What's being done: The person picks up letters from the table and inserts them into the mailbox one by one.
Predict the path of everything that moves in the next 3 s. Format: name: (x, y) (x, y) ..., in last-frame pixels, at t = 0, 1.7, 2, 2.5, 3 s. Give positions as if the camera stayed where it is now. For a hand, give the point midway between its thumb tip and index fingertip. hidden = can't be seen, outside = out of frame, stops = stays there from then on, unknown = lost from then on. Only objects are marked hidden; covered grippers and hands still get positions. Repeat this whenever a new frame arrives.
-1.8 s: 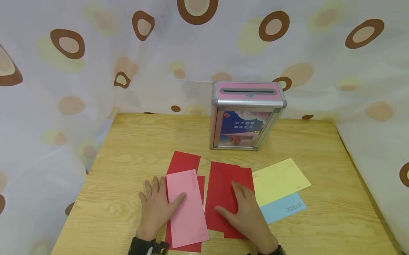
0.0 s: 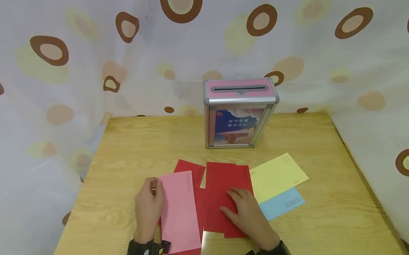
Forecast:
pink envelope: (180, 211) (208, 199) (214, 196) (215, 194) (219, 185)
left hand: (167, 179) (198, 190) (205, 193) (210, 193) (215, 184)
right hand: (228, 198) (236, 184) (239, 182) (238, 182) (242, 171)

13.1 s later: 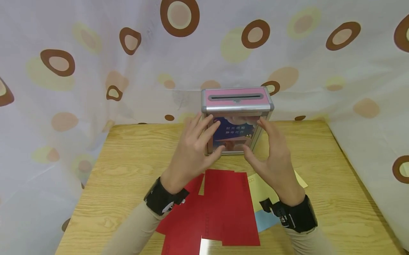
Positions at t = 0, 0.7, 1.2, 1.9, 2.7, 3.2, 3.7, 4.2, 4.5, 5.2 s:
red envelope: (186, 196) (186, 196) (186, 196) (186, 196) (180, 198) (180, 199) (178, 199) (178, 199) (179, 200) (186, 196)

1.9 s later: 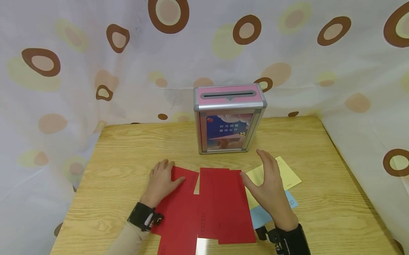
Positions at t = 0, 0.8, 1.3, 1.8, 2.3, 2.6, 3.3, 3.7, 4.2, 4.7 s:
red envelope: (176, 198) (174, 198) (174, 200) (173, 200) (172, 200) (173, 201) (180, 196) (198, 191) (202, 187) (204, 181)
left hand: (184, 169) (182, 171) (181, 175) (182, 174) (183, 174) (183, 176) (186, 169) (196, 162) (198, 159) (196, 149)

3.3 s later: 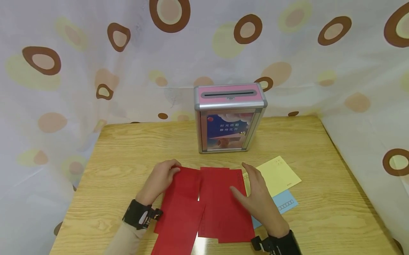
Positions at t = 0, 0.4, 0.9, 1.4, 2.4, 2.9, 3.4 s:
red envelope: (180, 196) (199, 190) (202, 185) (205, 179) (229, 146) (230, 141) (235, 114)
left hand: (187, 168) (196, 161) (198, 158) (196, 148) (215, 164) (213, 154) (218, 130)
right hand: (239, 174) (223, 183) (218, 194) (218, 195) (236, 163) (256, 134) (273, 104)

